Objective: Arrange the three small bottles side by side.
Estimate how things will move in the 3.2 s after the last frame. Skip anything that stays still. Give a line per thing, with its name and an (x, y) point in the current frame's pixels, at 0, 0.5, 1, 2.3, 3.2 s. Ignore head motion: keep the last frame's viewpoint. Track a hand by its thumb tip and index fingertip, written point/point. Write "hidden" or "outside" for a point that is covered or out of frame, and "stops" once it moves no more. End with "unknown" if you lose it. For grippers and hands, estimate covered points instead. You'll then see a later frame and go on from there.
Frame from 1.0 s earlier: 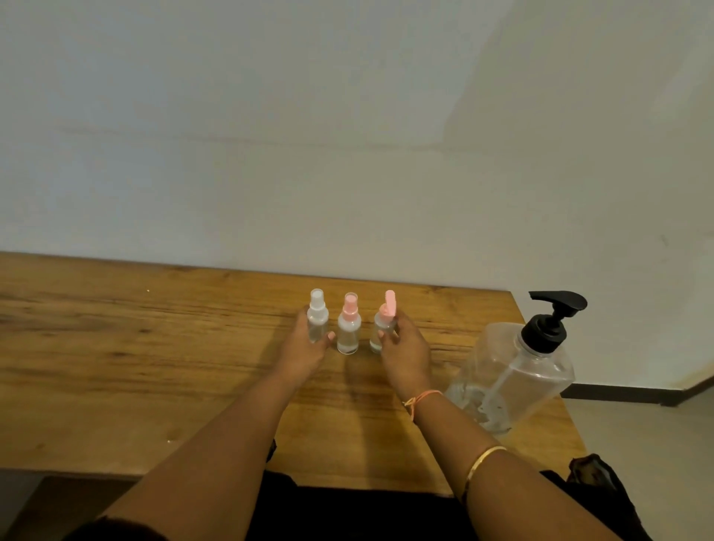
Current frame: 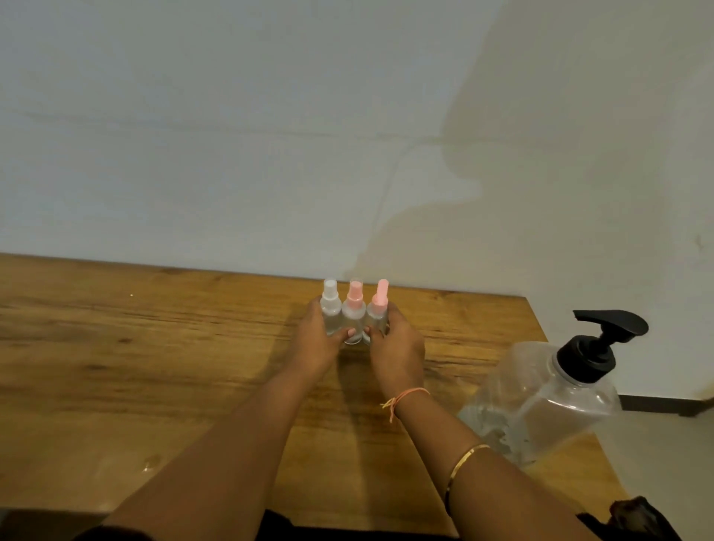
small clear spray bottle with white cap: (331, 308) (337, 286) stops
small clear spray bottle with pink cap: (354, 312) (359, 290) stops
small clear bottle with pink pump nozzle: (377, 310) (380, 288) stops
large clear bottle with black pump: (547, 398) (547, 398) (547, 398) (534, 399) (461, 332)
left hand: (355, 329)/(332, 296) (360, 305)/(339, 277) (357, 305)/(319, 268) (537, 432)/(490, 335) (452, 354)/(441, 302)
right hand: (372, 323)/(379, 297) (376, 303)/(376, 279) (381, 303)/(408, 272) (568, 394)/(612, 390) (466, 335)/(488, 286)

